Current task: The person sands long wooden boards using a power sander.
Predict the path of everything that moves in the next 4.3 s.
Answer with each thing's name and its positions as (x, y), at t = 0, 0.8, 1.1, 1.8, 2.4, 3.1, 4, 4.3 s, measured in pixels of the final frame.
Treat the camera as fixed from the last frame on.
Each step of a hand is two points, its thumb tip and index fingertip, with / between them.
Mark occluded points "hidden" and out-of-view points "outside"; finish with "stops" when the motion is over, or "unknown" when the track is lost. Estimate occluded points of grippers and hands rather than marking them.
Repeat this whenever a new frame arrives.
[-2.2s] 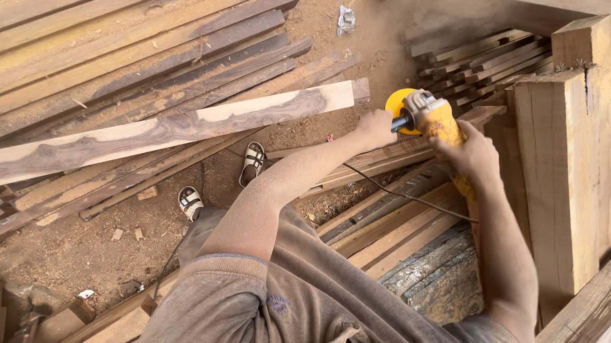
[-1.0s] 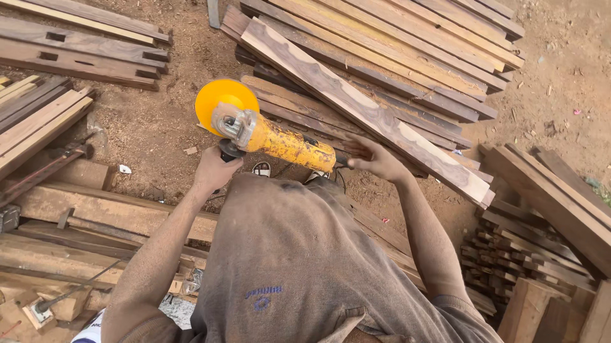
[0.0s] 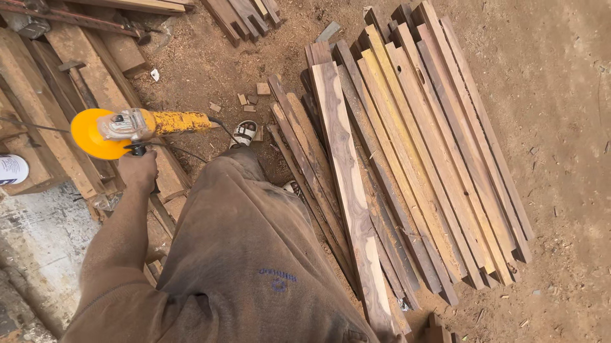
yellow power sander: (138, 126) (132, 97) (136, 97) (165, 79) (188, 144) (162, 174) (306, 126) (323, 134)
wide two-tone cream and brown board: (353, 195) (298, 38) outside stops
bunch of long yellow and grey-brown boards: (399, 176) (399, 176) (399, 176) (399, 176) (419, 184) (379, 190) (406, 239) (406, 239)
left hand: (154, 155)/(147, 163) (146, 129)/(140, 135) (143, 124)/(135, 127) (172, 105)/(165, 102) (196, 168)/(187, 162) (169, 196)/(158, 190) (274, 126)/(266, 123) (297, 131)/(293, 123)
right hand: (402, 235)/(400, 243) (360, 137)/(354, 149) (305, 149)/(308, 153) (389, 198)/(402, 199) (405, 220)/(451, 205) (358, 214)/(398, 201) (316, 178)/(332, 171) (322, 182)/(330, 190)

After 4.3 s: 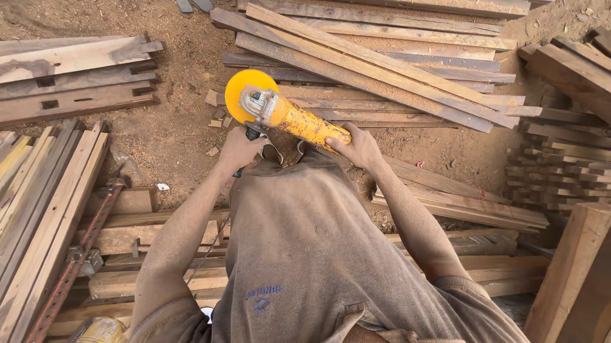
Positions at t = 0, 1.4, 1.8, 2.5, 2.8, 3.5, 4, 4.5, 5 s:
yellow power sander: (280, 112) (333, 108) (393, 138) (307, 100) (351, 121) (440, 167) (375, 139) (464, 187) (465, 209)
left hand: (265, 138)/(256, 137) (306, 106)/(301, 103) (370, 128)/(368, 126) (283, 104)/(277, 103) (326, 121)/(321, 118) (418, 156)/(415, 154) (356, 142)/(345, 140) (441, 184)/(434, 178) (442, 198)/(434, 193)
right hand: (327, 141)/(342, 130) (338, 99)/(338, 110) (402, 130)/(394, 139) (312, 96)/(318, 100) (358, 115)/(360, 118) (455, 162)/(439, 170) (382, 141)/(383, 143) (481, 189)/(471, 194) (464, 213)/(475, 202)

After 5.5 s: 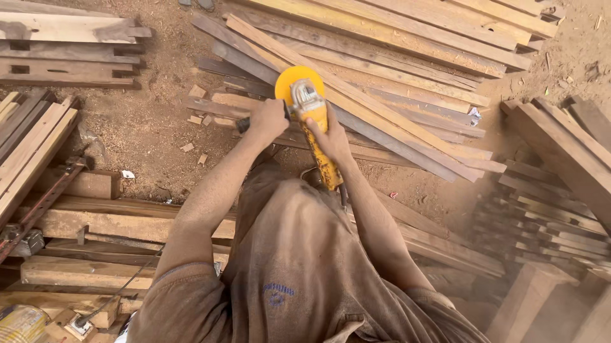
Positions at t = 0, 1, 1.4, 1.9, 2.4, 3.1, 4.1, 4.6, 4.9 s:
yellow power sander: (310, 116) (286, 84) (293, 72) (288, 74) (332, 121) (402, 167) (330, 115) (398, 165) (432, 195)
left hand: (280, 119)/(279, 116) (255, 88)/(252, 84) (262, 71)/(260, 68) (257, 75)/(251, 72) (305, 117)/(301, 113) (383, 151)/(382, 147) (302, 103)/(299, 100) (374, 150)/(373, 146) (418, 175)/(416, 171)
right hand: (308, 120)/(329, 101) (275, 80)/(298, 60) (285, 69)/(308, 54) (280, 71)/(303, 53) (329, 121)/(350, 108) (405, 161)/(409, 157) (329, 110)/(349, 103) (404, 165)/(414, 162) (441, 193)/(435, 191)

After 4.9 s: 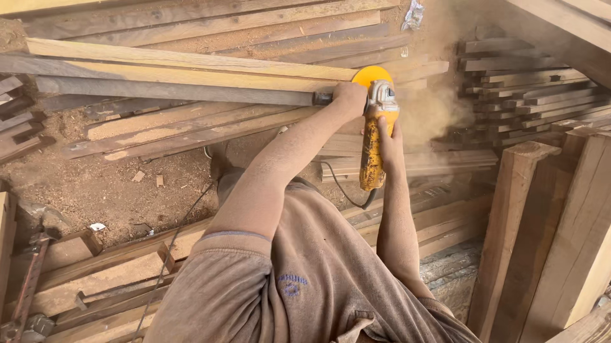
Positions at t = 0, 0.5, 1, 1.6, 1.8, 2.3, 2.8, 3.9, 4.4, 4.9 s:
yellow power sander: (379, 119) (281, 105) (204, 108) (374, 122) (407, 135) (313, 118) (255, 108) (343, 135) (346, 129) (412, 127)
left hand: (360, 103)/(357, 100) (253, 105)/(248, 104) (184, 125)/(180, 124) (347, 118)/(345, 115) (387, 113)/(385, 114) (287, 115)/(281, 110) (237, 119)/(215, 116) (312, 133)/(308, 132) (318, 131)/(310, 128) (389, 116)/(387, 114)
right hand: (381, 116)/(378, 114) (281, 109)/(284, 102) (197, 122)/(216, 94) (379, 126)/(383, 119) (412, 132)/(407, 128) (316, 121)/(317, 113) (260, 120)/(271, 100) (348, 141)/(359, 130) (351, 135)/(360, 121) (426, 128)/(417, 125)

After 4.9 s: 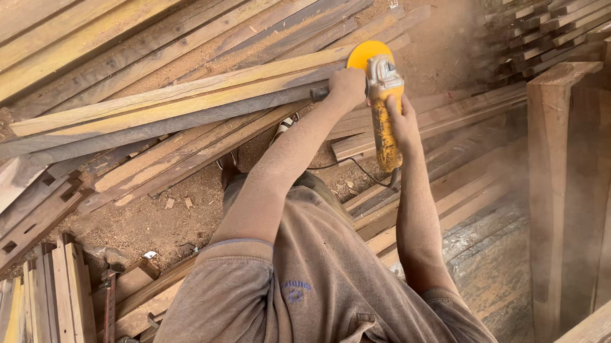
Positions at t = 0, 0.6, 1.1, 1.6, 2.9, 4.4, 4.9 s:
yellow power sander: (383, 97) (367, 95) (279, 109) (89, 184) (185, 252) (133, 98) (128, 98)
bunch of long yellow and grey-brown boards: (205, 103) (205, 103) (205, 103) (205, 103) (179, 85) (187, 68) (187, 68)
left hand: (358, 91)/(356, 88) (339, 90)/(336, 88) (250, 115)/(247, 114) (96, 199)/(88, 205) (198, 270)/(201, 273) (127, 128)/(125, 126) (123, 125)/(123, 121)
right hand: (391, 96)/(385, 93) (375, 97)/(373, 91) (275, 115)/(280, 101) (77, 203)/(92, 163) (219, 79)/(201, 34) (116, 93)/(135, 76) (108, 96)/(135, 88)

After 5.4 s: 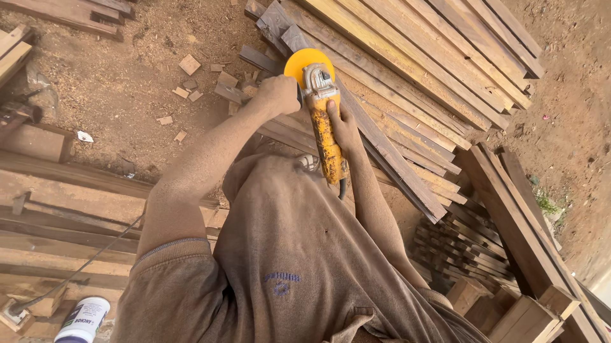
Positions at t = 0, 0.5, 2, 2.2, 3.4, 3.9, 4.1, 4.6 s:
yellow power sander: (322, 107) (319, 124) (339, 173) (301, 127) (388, 241) (355, 197) (375, 221) (379, 232)
left hand: (290, 101)/(287, 97) (291, 116)/(284, 110) (318, 160)/(313, 155) (276, 120)/(270, 116) (380, 223)/(379, 217) (342, 191)/(335, 184) (361, 208)/(354, 201) (371, 217)/(366, 207)
right hand: (331, 102)/(327, 103) (332, 124)/(328, 122) (352, 178)/(342, 173) (315, 132)/(310, 126) (401, 249)/(384, 243) (370, 210)/(358, 207) (389, 233)/(376, 230) (390, 244)/(374, 240)

